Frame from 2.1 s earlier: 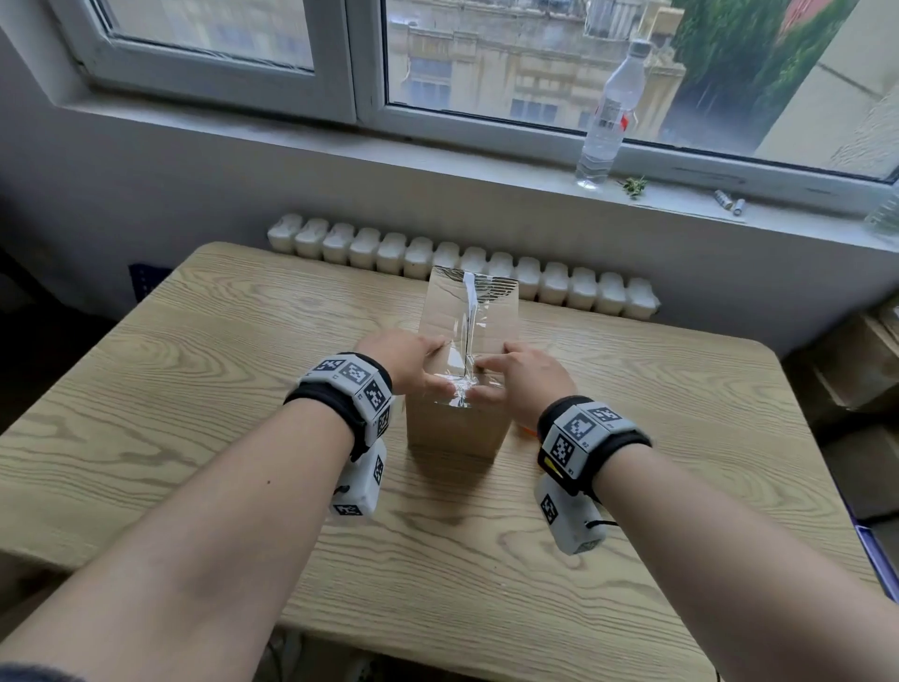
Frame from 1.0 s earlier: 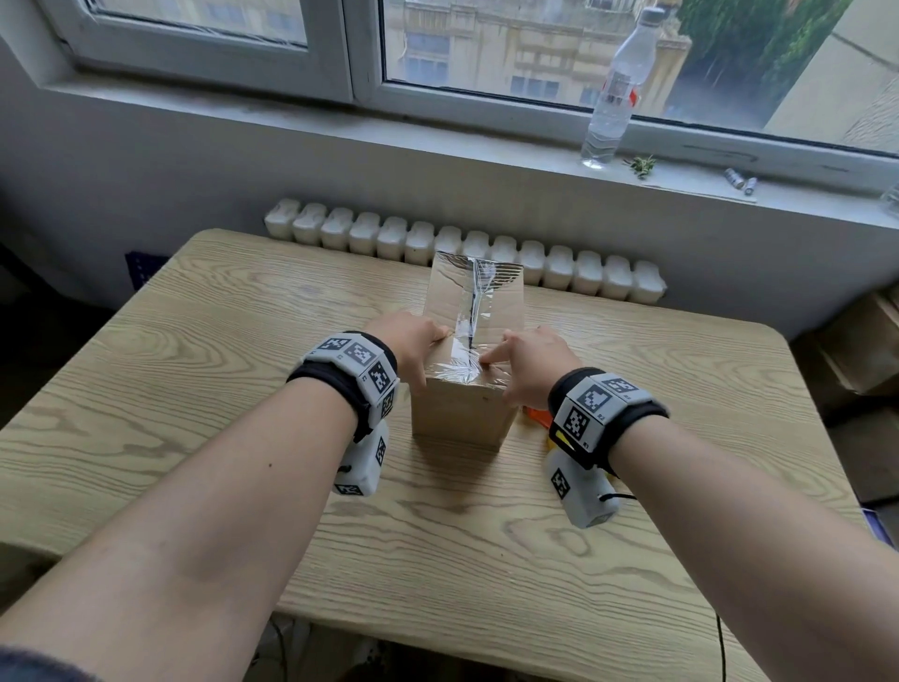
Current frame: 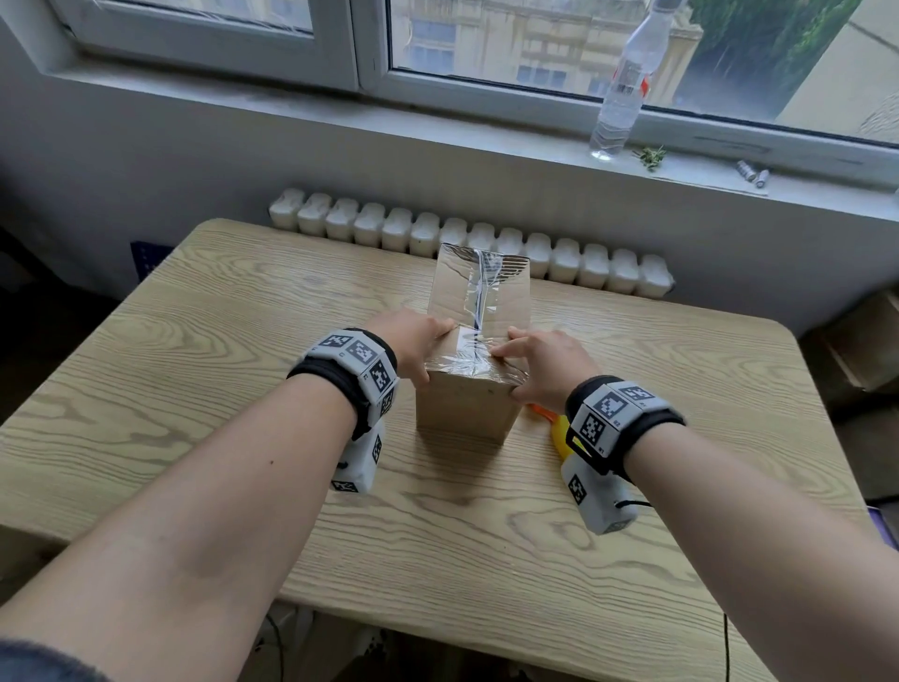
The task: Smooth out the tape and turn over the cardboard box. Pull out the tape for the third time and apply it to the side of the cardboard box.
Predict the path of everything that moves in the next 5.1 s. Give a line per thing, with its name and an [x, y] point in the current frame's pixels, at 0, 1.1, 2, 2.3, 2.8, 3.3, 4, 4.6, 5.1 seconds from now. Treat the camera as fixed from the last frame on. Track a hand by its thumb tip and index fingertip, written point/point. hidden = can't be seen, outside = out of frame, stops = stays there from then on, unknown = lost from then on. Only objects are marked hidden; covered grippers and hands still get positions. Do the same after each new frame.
brown cardboard box: [475, 343] [481, 341] [475, 344] [480, 356] [466, 342] [438, 341] [464, 331] [456, 316] [456, 316]
blue and orange tape dispenser with yellowish tape roll: [562, 433] [562, 433] [562, 433] [562, 433] [562, 433] [562, 433] [562, 433] [562, 433] [602, 435]
left hand: [422, 386]/[451, 318] [483, 324]/[433, 273] [458, 262]/[425, 281] [433, 298]/[404, 312] [395, 309]/[381, 300] [377, 316]/[351, 334] [444, 325]/[431, 307] [590, 378]/[590, 360] [580, 388]/[558, 387]
right hand: [513, 392]/[487, 347] [498, 366]/[515, 272] [477, 310]/[503, 241] [489, 299]/[531, 274] [529, 315]/[539, 302] [509, 322]/[523, 272] [498, 338]/[511, 363] [636, 399]/[625, 385] [615, 416]/[598, 406]

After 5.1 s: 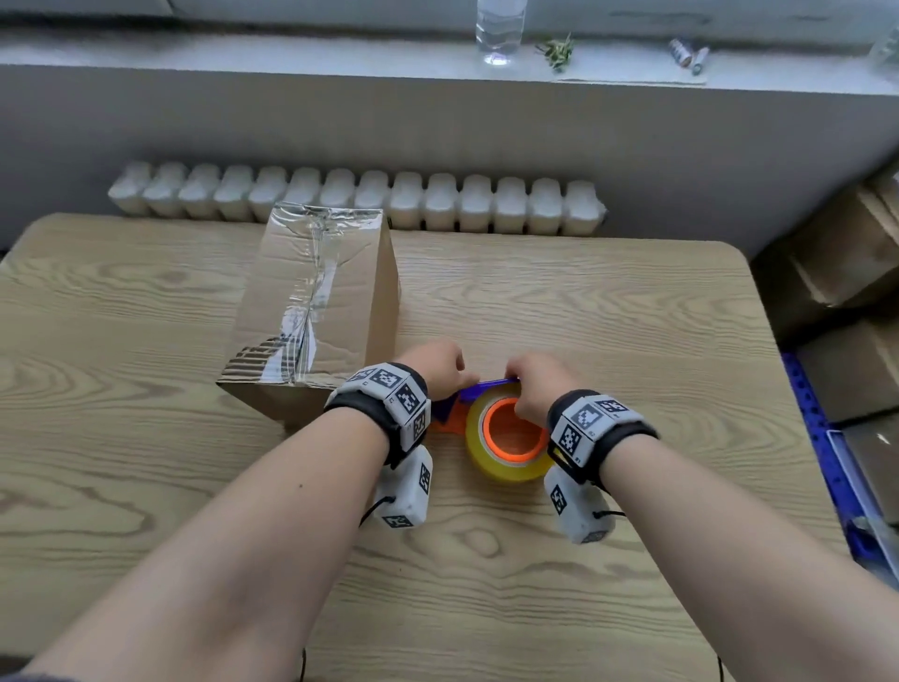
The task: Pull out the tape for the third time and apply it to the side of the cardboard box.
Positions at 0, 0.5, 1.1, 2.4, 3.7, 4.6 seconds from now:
blue and orange tape dispenser with yellowish tape roll: [503, 427] [536, 377] [478, 303] [334, 330] [318, 401] [315, 387]
left hand: [477, 372]/[458, 370] [472, 307]/[454, 316] [360, 190]/[376, 254] [237, 285]/[238, 283] [197, 353]/[177, 391] [220, 346]/[233, 374]
right hand: [522, 399]/[506, 386] [560, 358]/[555, 339] [509, 299]/[520, 245] [374, 332]/[331, 230] [317, 402]/[265, 323] [310, 380]/[260, 326]

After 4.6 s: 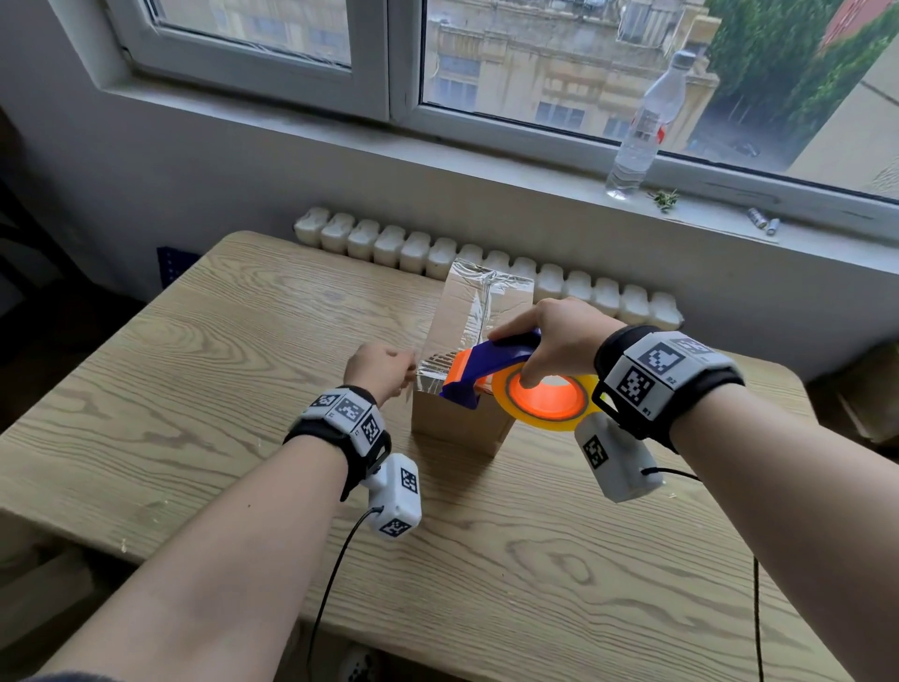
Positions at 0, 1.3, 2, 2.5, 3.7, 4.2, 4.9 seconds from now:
brown cardboard box: [472, 357] [512, 364] [535, 357] [555, 362] [573, 371] [566, 367] [572, 358]
blue and orange tape dispenser with yellowish tape roll: [528, 382] [624, 404] [621, 402] [640, 411] [666, 447] [633, 438] [628, 437]
left hand: [416, 349]/[413, 372] [445, 367]/[418, 350] [503, 381]/[421, 324] [501, 380]/[421, 324] [509, 383]/[427, 325] [513, 385]/[425, 323] [547, 387]/[470, 320]
right hand: [524, 377]/[484, 335] [613, 405]/[550, 353] [604, 405]/[547, 352] [624, 420]/[558, 355] [658, 450]/[588, 394] [630, 434]/[562, 387] [608, 440]/[562, 387]

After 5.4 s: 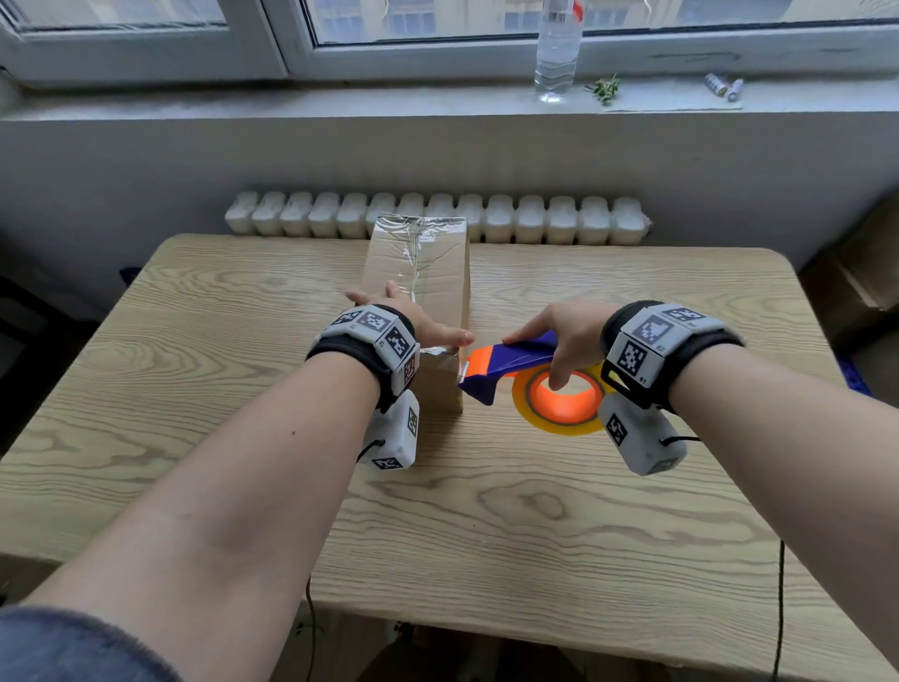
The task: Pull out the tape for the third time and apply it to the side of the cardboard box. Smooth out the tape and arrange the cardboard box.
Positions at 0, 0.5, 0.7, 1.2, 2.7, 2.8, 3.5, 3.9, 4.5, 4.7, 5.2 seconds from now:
blue and orange tape dispenser with yellowish tape roll: [545, 382] [542, 392] [540, 405] [563, 401] [541, 422] stops
left hand: [471, 334]/[386, 279] [467, 337]/[385, 280] [465, 337]/[386, 281] [452, 365]/[411, 295] [387, 357]/[374, 309] [385, 355]/[370, 315] [362, 357]/[371, 313] [332, 349]/[372, 304] [342, 370]/[387, 293] [350, 373]/[386, 299] [363, 362]/[385, 302]
right hand: [550, 384]/[503, 340] [540, 387]/[501, 343] [535, 392]/[506, 354] [563, 400]/[537, 359] [386, 355]/[403, 308] [386, 351]/[407, 310] [438, 352]/[409, 300] [429, 341]/[427, 298] [459, 373]/[440, 303] [451, 369]/[441, 307] [443, 359]/[438, 309]

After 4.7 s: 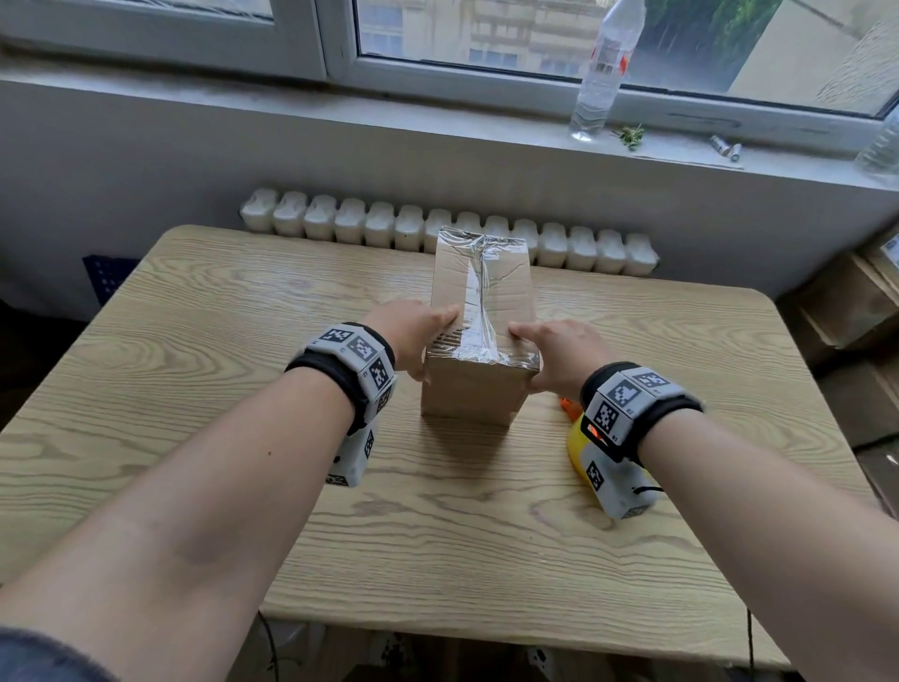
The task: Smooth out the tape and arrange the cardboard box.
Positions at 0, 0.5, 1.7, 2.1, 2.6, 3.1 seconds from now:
brown cardboard box: [480, 328] [479, 328] [461, 291] [437, 256] stops
blue and orange tape dispenser with yellowish tape roll: [590, 443] [590, 443] [590, 443] [590, 443] [590, 443] [612, 426]
left hand: [421, 382]/[455, 310] [436, 371]/[453, 312] [436, 268]/[395, 215] [420, 252]/[372, 192] [406, 217]/[377, 190] [579, 354]/[586, 332]
right hand: [525, 381]/[512, 321] [518, 371]/[508, 323] [540, 306]/[547, 308] [485, 260]/[519, 235] [510, 253]/[516, 226] [624, 423]/[613, 398]

